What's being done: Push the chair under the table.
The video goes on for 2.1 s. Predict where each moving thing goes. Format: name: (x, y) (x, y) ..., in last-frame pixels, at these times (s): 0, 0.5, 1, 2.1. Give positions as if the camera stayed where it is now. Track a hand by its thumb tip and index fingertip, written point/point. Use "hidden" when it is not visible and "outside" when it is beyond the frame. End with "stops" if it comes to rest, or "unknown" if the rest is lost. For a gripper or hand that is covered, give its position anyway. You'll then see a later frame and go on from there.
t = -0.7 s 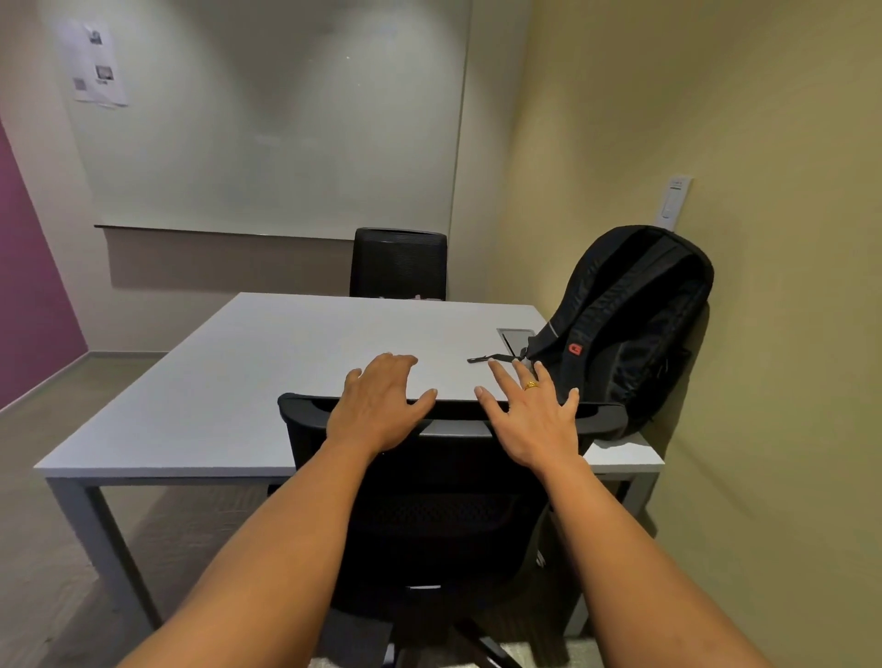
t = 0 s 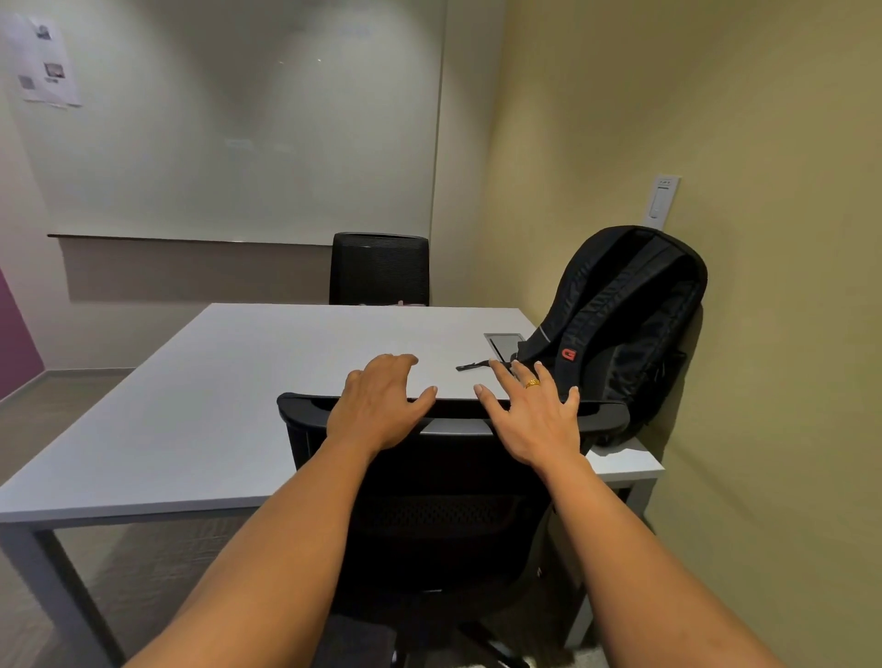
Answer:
black mesh office chair: (441, 504) (440, 504) (443, 503) (431, 565)
left hand: (433, 383)/(415, 354) (436, 381)/(416, 354) (432, 379)/(416, 355) (416, 487)/(391, 430)
right hand: (479, 385)/(494, 352) (470, 389)/(488, 354) (476, 387)/(490, 356) (460, 476)/(496, 428)

